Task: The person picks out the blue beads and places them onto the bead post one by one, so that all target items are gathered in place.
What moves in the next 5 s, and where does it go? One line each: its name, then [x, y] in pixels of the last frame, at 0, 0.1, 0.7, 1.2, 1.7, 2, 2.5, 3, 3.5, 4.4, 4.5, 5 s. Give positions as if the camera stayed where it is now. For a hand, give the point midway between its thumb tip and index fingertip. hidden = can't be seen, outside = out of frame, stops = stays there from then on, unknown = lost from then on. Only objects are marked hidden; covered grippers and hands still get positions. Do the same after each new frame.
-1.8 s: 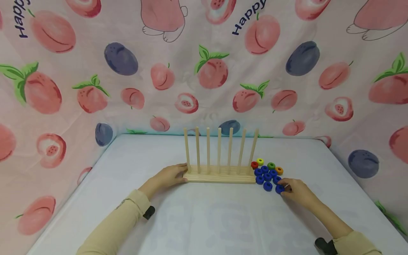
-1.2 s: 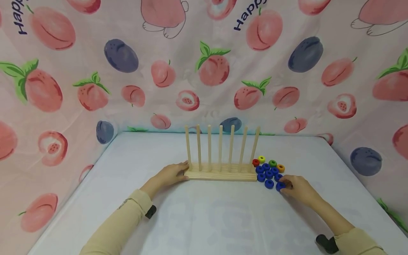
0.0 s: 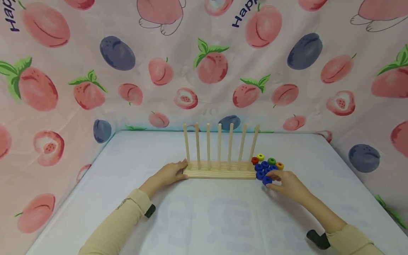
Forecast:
blue bead: [267, 181] [265, 180] [254, 174] [244, 169] [233, 167] [228, 165] [217, 161] [210, 157] [204, 153] [197, 140] [198, 135] [197, 127]
right hand: [267, 182] [265, 181] [253, 174] [244, 169] [233, 167] [227, 165] [217, 160] [210, 157] [205, 154] [199, 140] [199, 137] [198, 128]

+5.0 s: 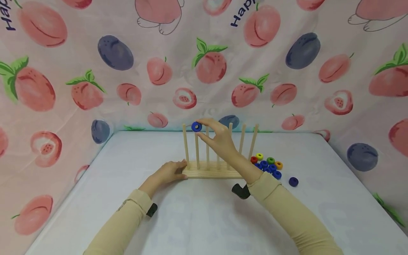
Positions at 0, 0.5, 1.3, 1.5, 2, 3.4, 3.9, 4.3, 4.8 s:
blue bead: [196, 127] [196, 123] [196, 121] [196, 120] [195, 121] [198, 167] stops
right hand: [198, 128] [197, 124] [198, 121] [197, 121] [197, 120] [197, 122] [198, 121] [200, 121] [213, 131]

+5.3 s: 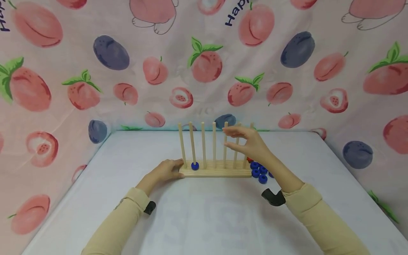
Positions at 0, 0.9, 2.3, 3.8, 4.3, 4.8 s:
right hand: [225, 138] [249, 149] [269, 154] [274, 172] [274, 174] [271, 174]

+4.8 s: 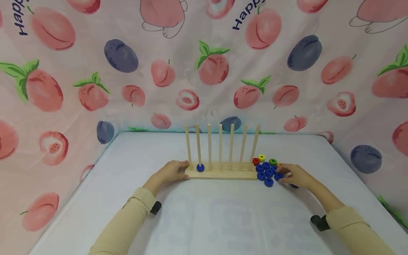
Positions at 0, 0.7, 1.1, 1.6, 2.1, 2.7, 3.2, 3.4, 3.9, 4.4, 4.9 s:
blue bead: [279, 176] [280, 177] [281, 176] [278, 174] [268, 173] [259, 170] [244, 166] [238, 164] [227, 163] [218, 160] [211, 155]
right hand: [277, 177] [279, 177] [280, 176] [278, 174] [271, 173] [260, 170] [245, 166] [237, 164] [227, 163] [218, 161] [211, 156]

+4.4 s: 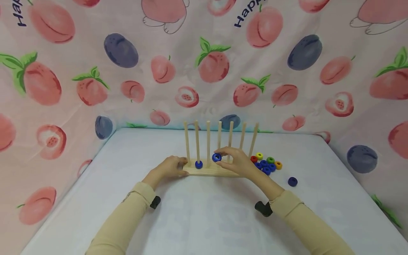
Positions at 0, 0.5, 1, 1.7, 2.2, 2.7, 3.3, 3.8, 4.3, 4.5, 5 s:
blue bead: [217, 157] [210, 153] [206, 149] [201, 143] [198, 135] [197, 126] [197, 121] [196, 118] [196, 118] [196, 118] [199, 161]
right hand: [217, 158] [210, 153] [205, 149] [201, 143] [200, 135] [198, 127] [199, 121] stops

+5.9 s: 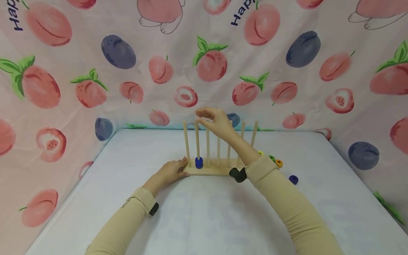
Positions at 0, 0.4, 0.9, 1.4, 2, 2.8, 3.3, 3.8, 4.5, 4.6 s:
right hand: [197, 116] [199, 117] [201, 120] [209, 126] [224, 135] [245, 150] [257, 155] [262, 161] [266, 168] [266, 169]

